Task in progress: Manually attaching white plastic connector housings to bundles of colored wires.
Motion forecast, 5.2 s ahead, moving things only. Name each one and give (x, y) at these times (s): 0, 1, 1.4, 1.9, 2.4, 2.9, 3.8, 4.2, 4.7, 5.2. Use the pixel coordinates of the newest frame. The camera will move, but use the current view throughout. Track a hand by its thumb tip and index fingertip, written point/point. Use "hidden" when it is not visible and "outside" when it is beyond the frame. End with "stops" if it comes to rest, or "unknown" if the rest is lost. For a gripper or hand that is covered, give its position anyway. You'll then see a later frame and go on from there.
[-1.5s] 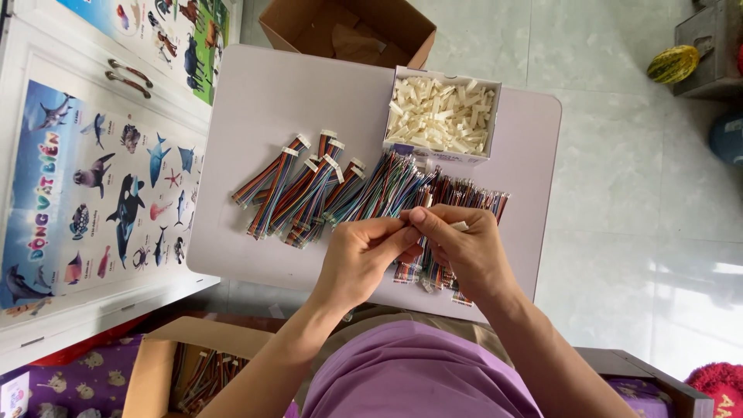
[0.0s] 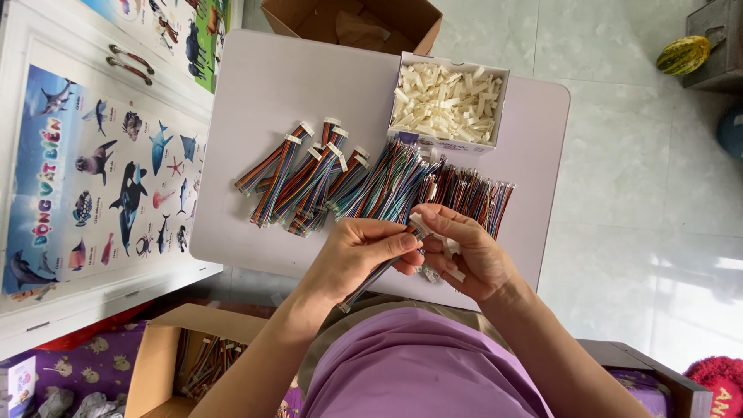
bundle of colored wires: (381, 269) (357, 275) (361, 273) (362, 268) (366, 266) (364, 269) (402, 227) (311, 150) (298, 164) (298, 164)
bundle of colored wires: hidden hidden hidden hidden hidden hidden hidden hidden (379, 195) (397, 198)
white connector housing: (417, 218) (420, 241) (423, 239) (421, 238) (422, 236) (419, 224) (421, 218) (333, 131) (327, 126) (327, 126)
handful of white connector housings: (454, 260) (469, 258) (471, 259) (467, 257) (458, 232) (455, 226) (451, 224) (501, 212) (425, 257) (446, 275)
left hand: (410, 241)/(420, 242) (409, 250)/(409, 262) (410, 249)/(409, 263) (410, 252)/(408, 259) (412, 247)/(412, 254) (414, 237)/(411, 251) (410, 233)/(395, 236) (324, 143)/(310, 125) (357, 207)/(362, 212) (403, 228)/(404, 232)
right hand: (434, 211)/(423, 209) (435, 242)/(425, 235) (440, 240)/(427, 233) (435, 235)/(425, 234) (436, 233)/(427, 234) (426, 225)/(421, 225) (426, 220)/(420, 218) (505, 169)/(474, 182) (403, 230)/(388, 242) (426, 242)/(427, 267)

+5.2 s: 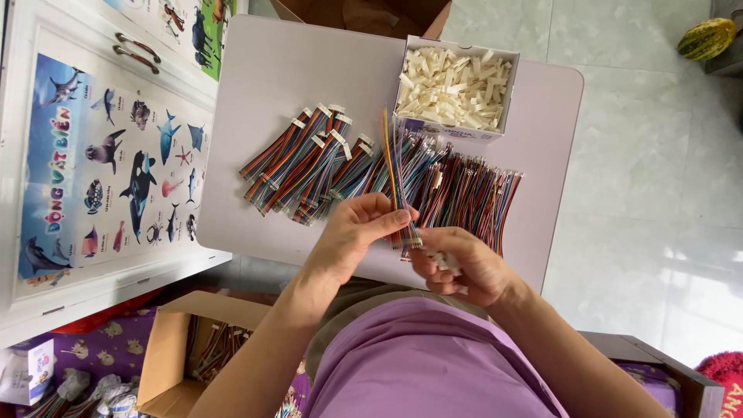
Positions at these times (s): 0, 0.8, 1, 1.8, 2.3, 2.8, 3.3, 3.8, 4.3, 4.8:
bundle of colored wires: (397, 186) (391, 206) (401, 220) (423, 213) (418, 217) (400, 256) (399, 256) (399, 261) (398, 260) (379, 260)
handful of white connector housings: (447, 264) hidden hidden hidden hidden hidden hidden hidden hidden (463, 231)
left hand: (404, 216)/(405, 220) (379, 167)/(396, 170) (404, 181)/(419, 177) (434, 222)/(435, 223) (431, 224)/(432, 227) (428, 227)/(436, 228) (429, 222)/(434, 226) (420, 226)/(432, 224) (420, 216)/(435, 222) (410, 227)/(421, 232)
right hand: (426, 230)/(428, 255) (418, 270)/(408, 276) (431, 278)/(417, 273) (447, 194)/(430, 201) (443, 196)/(433, 202) (444, 192)/(424, 206) (441, 197)/(431, 207) (434, 200)/(410, 211) (438, 191)/(423, 200) (448, 201)/(433, 194)

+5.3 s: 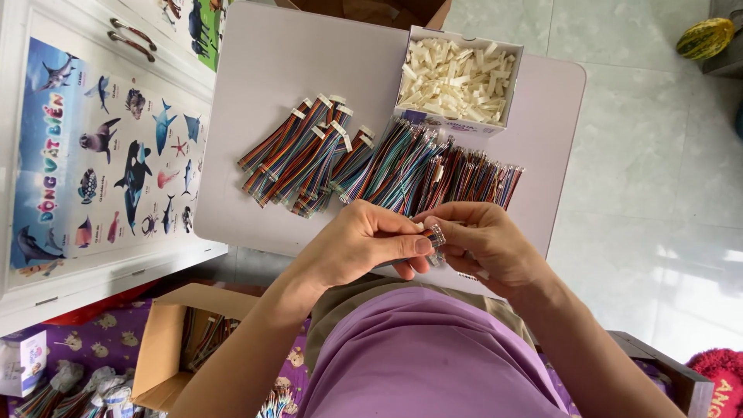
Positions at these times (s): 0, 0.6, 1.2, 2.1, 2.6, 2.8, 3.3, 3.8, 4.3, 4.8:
bundle of colored wires: (389, 260) (368, 265) (372, 257) (411, 229) (415, 221) (381, 246) (382, 252) (359, 238) (362, 230) (362, 231)
white connector housing: (421, 225) (435, 232) (435, 229) (424, 225) (426, 213) (430, 217) (426, 223) (423, 224) (423, 209) (420, 208)
handful of white connector housings: (478, 242) (492, 260) (490, 257) (458, 223) (462, 216) (469, 216) (463, 221) (454, 223) (456, 215) (452, 214)
left hand: (425, 240)/(431, 251) (417, 242)/(421, 256) (421, 241)/(420, 252) (423, 237)/(412, 249) (425, 221)/(414, 243) (413, 222)/(418, 233) (421, 230)/(416, 243) (419, 230)/(405, 250) (412, 215)/(402, 221) (413, 221)/(407, 222)
right hand: (436, 219)/(420, 225) (450, 234)/(434, 222) (451, 230)/(436, 218) (428, 230)/(421, 228) (433, 217)/(426, 211) (438, 220)/(430, 212) (431, 229)/(424, 222) (423, 229)/(417, 225) (430, 214)/(422, 205) (427, 211)/(421, 205)

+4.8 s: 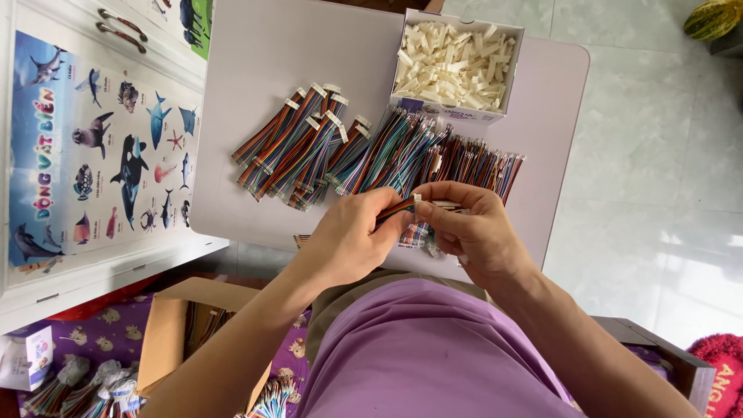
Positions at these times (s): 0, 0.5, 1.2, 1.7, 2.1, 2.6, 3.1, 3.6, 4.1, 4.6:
bundle of colored wires: hidden hidden hidden (394, 176) (398, 176) (443, 200) (422, 178) (414, 201) (417, 246) (415, 257)
handful of white connector housings: (449, 207) (453, 208) (478, 218) (421, 235) (442, 247) (472, 264) (481, 255) (492, 244) (505, 230) (503, 234)
left hand: (409, 214)/(403, 215) (405, 213)/(390, 217) (341, 167)/(323, 171) (386, 214)/(380, 203) (402, 209)/(416, 205) (427, 227)/(449, 236) (443, 237)/(459, 224) (412, 162)/(428, 153) (453, 223)/(457, 223) (445, 228)/(454, 230)
right hand: (424, 203)/(418, 198) (424, 208)/(417, 204) (464, 179)/(445, 167) (398, 213)/(399, 228) (411, 238)/(400, 246) (453, 237)/(453, 252) (440, 253)/(435, 263) (432, 278)/(416, 272) (476, 181)/(453, 192) (469, 176)/(437, 193)

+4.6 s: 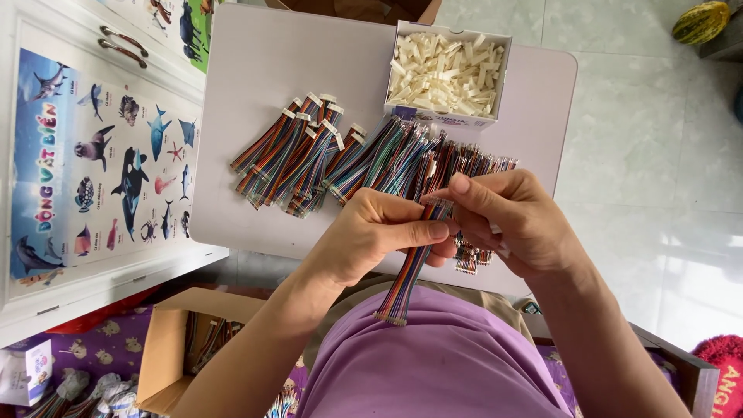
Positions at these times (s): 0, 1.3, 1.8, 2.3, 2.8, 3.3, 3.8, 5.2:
bundle of colored wires: (412, 260) (383, 265) (373, 269) (362, 270) (355, 265) (355, 270) (405, 233) (389, 223)
white connector housing: hidden (430, 208) (424, 229) (430, 230) (428, 231) (423, 225) (416, 227) (406, 222)
handful of white connector housings: (497, 236) (465, 237) (476, 259) (482, 256) (484, 255) (463, 229) (455, 231) (440, 229)
left hand: (441, 231)/(449, 233) (416, 234)/(425, 244) (417, 240)/(422, 250) (415, 242)/(415, 258) (414, 243)/(411, 256) (416, 244)/(412, 254) (407, 237)/(400, 254) (392, 221)/(392, 226)
right hand: (463, 179)/(432, 197) (448, 200)/(433, 203) (440, 232)/(426, 225) (447, 229)/(431, 222) (445, 236)/(431, 226) (427, 233)/(424, 225) (422, 236)/(417, 227) (415, 226)/(408, 225)

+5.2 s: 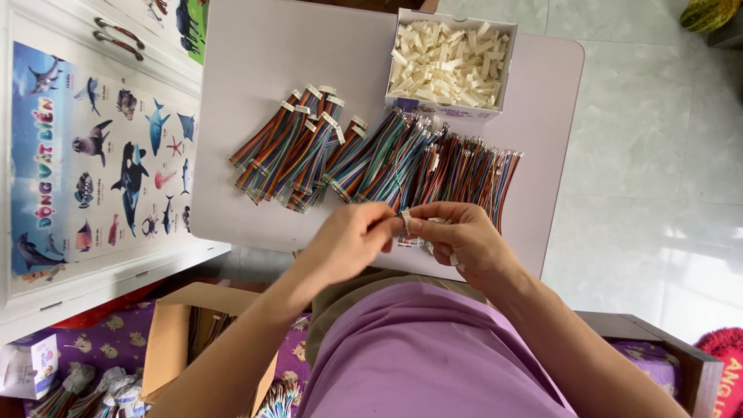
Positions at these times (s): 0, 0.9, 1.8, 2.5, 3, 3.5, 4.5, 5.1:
bundle of colored wires: (389, 221) (293, 166) stops
bundle of colored wires: hidden (403, 177) (395, 224) (401, 258) (400, 256) (394, 253) (382, 258) (371, 257)
white connector housing: (406, 219) (306, 123) stops
handful of white connector housings: (441, 225) (429, 248) hidden (481, 218) hidden hidden hidden (498, 247)
left hand: (392, 217)/(392, 222) (392, 213)/(382, 227) (390, 167)/(403, 162) (435, 217)/(440, 218) (436, 215)/(441, 219) (425, 201)/(438, 205) (432, 233)/(439, 237) (430, 240)/(428, 250)
right hand: (416, 222)/(409, 221) (404, 221)/(404, 237) (431, 250)/(420, 254) (460, 172)/(452, 199) (441, 176)/(416, 189) (432, 177)/(415, 187) (450, 223)/(433, 215) (459, 225)/(443, 218)

